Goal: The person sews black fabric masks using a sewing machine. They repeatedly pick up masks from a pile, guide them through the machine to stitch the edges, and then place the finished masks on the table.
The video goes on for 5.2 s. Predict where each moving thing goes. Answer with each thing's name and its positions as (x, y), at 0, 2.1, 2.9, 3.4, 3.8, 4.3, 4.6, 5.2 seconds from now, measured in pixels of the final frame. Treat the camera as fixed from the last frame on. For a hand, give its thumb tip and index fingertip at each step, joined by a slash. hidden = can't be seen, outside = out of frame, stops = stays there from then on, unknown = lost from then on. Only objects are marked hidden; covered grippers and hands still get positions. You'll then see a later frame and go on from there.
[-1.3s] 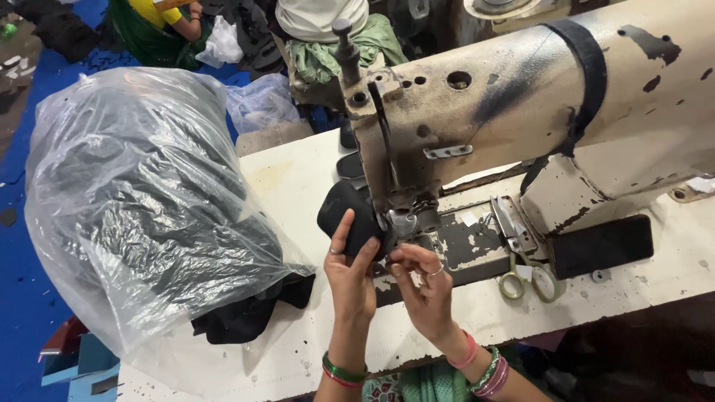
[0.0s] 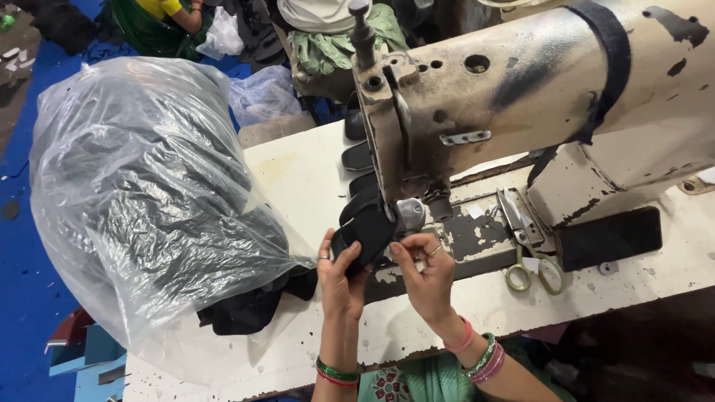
black fabric mask piece: (364, 237) (377, 227) stops
black fabric mask piece: hidden hidden (429, 358) (437, 328) (442, 305) (415, 257) (433, 263) (432, 286)
left hand: (353, 247)/(332, 230) (264, 318)/(256, 312) (385, 367)/(389, 348) (409, 316)/(409, 299) (420, 285)/(412, 269) (394, 235)/(387, 221) (401, 265)/(383, 257) (425, 314)/(428, 323)
right hand: (395, 245)/(401, 247) (587, 260)/(588, 255) (448, 347)/(430, 320) (478, 339)/(484, 309) (495, 326)/(500, 320) (456, 280)/(466, 276) (461, 270)/(456, 251) (451, 274)/(446, 258)

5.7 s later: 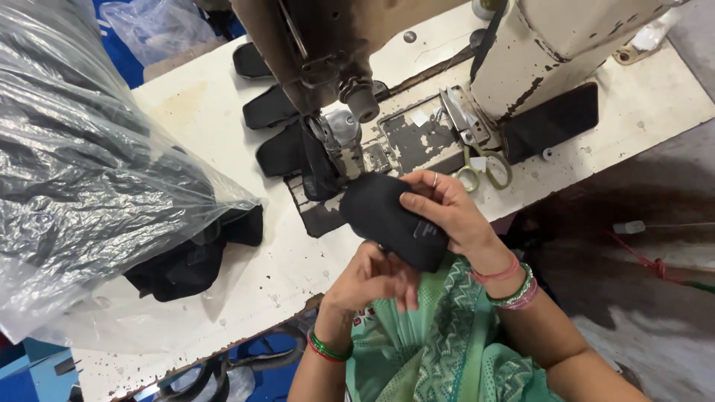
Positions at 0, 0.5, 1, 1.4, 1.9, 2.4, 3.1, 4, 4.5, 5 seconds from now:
black fabric mask piece: (394, 220) (390, 241) (387, 265) (378, 261) (405, 189) (409, 242) (391, 217) (317, 157) (299, 156) (307, 142)
left hand: (399, 287)/(403, 290) (416, 307)/(404, 319) (402, 326)/(405, 336) (399, 326)/(402, 328) (383, 246)/(377, 235) (372, 249)/(372, 232) (363, 203)/(358, 190) (295, 124)/(278, 107) (318, 173)/(298, 138) (335, 177)/(303, 122)
right hand: (405, 198)/(399, 187) (386, 215)/(378, 203) (378, 246)/(372, 231) (373, 243)/(370, 228) (430, 206)/(432, 176) (456, 232)/(464, 207) (445, 229)/(456, 226) (358, 178)/(367, 159) (519, 89)/(528, 67) (630, 40)/(647, 18)

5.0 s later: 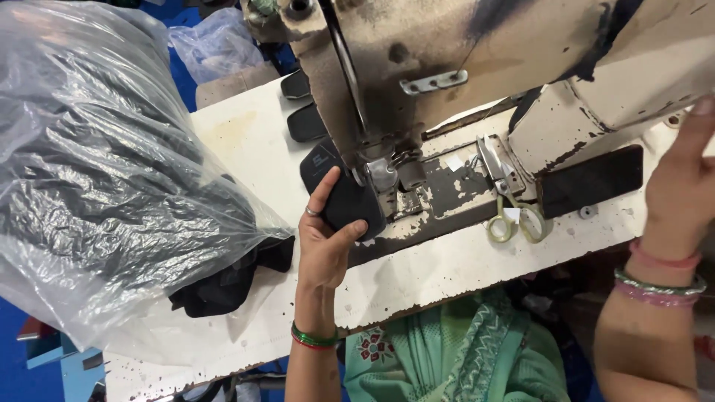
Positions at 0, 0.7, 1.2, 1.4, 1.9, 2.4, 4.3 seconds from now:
black fabric mask piece: (342, 192) (330, 170) (326, 207) (331, 211) (325, 204) (349, 221) (290, 127)
left hand: (366, 228)/(339, 172) (361, 197)/(325, 152) (360, 222)/(327, 191) (364, 218)/(332, 191) (313, 214)/(278, 201) (341, 238)/(345, 229) (258, 273)/(230, 275)
right hand: (673, 123)/(691, 102) (442, 246)/(440, 237) (376, 214)/(369, 217) (376, 217)/(373, 220) (375, 196)/(375, 208) (372, 210)/(366, 202) (516, 205)/(516, 200)

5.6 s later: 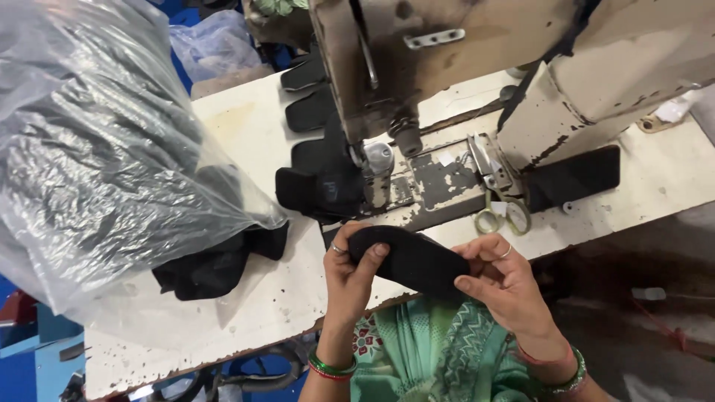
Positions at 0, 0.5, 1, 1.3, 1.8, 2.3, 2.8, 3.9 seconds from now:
black fabric mask piece: (409, 262) (414, 251) (363, 197) (337, 192) (337, 183) (339, 174) (333, 154) (336, 193)
left hand: (383, 245)/(376, 233) (391, 227)/(386, 210) (342, 168)/(335, 161) (320, 156)/(291, 131) (354, 209)/(345, 179) (364, 211)/(347, 166) (363, 189)/(343, 145) (360, 205)/(347, 182)
right hand: (459, 280)/(468, 260) (470, 268)/(467, 263) (408, 210)/(424, 206) (374, 214)/(385, 205) (534, 159)/(532, 151) (631, 126)/(645, 111) (447, 242)/(445, 229) (376, 200)/(370, 201)

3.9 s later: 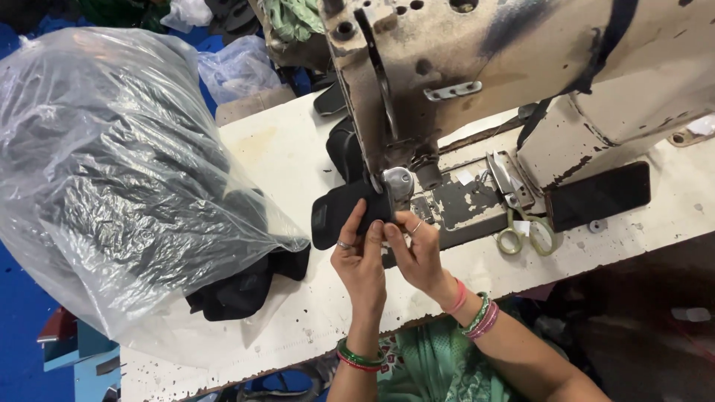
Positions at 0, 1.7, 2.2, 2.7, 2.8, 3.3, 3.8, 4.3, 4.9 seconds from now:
black fabric mask piece: (351, 214) (361, 205) (338, 187) (356, 186) stops
black fabric mask piece: hidden hidden hidden hidden hidden (376, 280) (416, 299) (420, 243) (369, 200)
left hand: (375, 226)/(362, 204) (373, 228)/(341, 217) (354, 211)/(318, 194) (257, 279)/(242, 278) (248, 280)/(230, 266) (333, 299)/(328, 275) (397, 280)/(383, 266) (398, 212)/(392, 205) (341, 164)/(320, 149)
right hand: (390, 221)/(385, 222) (432, 209)/(436, 197) (638, 158)/(666, 134) (553, 208)/(559, 199) (511, 222)/(514, 215) (423, 301)/(424, 251) (461, 305)/(465, 286) (459, 252)/(467, 248) (397, 209)/(416, 205)

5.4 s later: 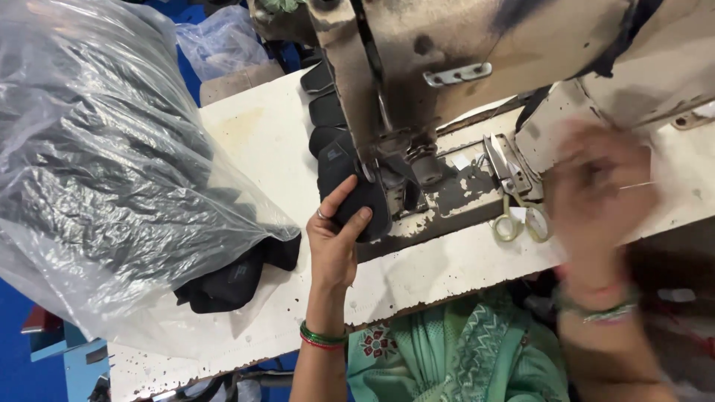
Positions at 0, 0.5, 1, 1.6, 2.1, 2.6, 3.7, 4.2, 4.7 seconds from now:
black fabric mask piece: (353, 194) (353, 179) (337, 160) (346, 204) (347, 199) (345, 208) (353, 197) (341, 198) (342, 191)
left hand: (368, 214)/(354, 180) (375, 215)/(354, 171) (369, 190)/(338, 154) (375, 223)/(355, 194) (342, 214)/(315, 191) (333, 226)/(312, 201) (370, 223)/(332, 214) (359, 216)/(321, 198) (253, 267)/(223, 255)
right hand: (572, 151)/(582, 163) (687, 109)/(688, 106) (459, 240)/(458, 228) (388, 210)/(374, 209) (382, 205)/(380, 217) (390, 204)/(382, 214) (473, 188)/(472, 178) (641, 147)/(692, 130) (564, 207)/(567, 197)

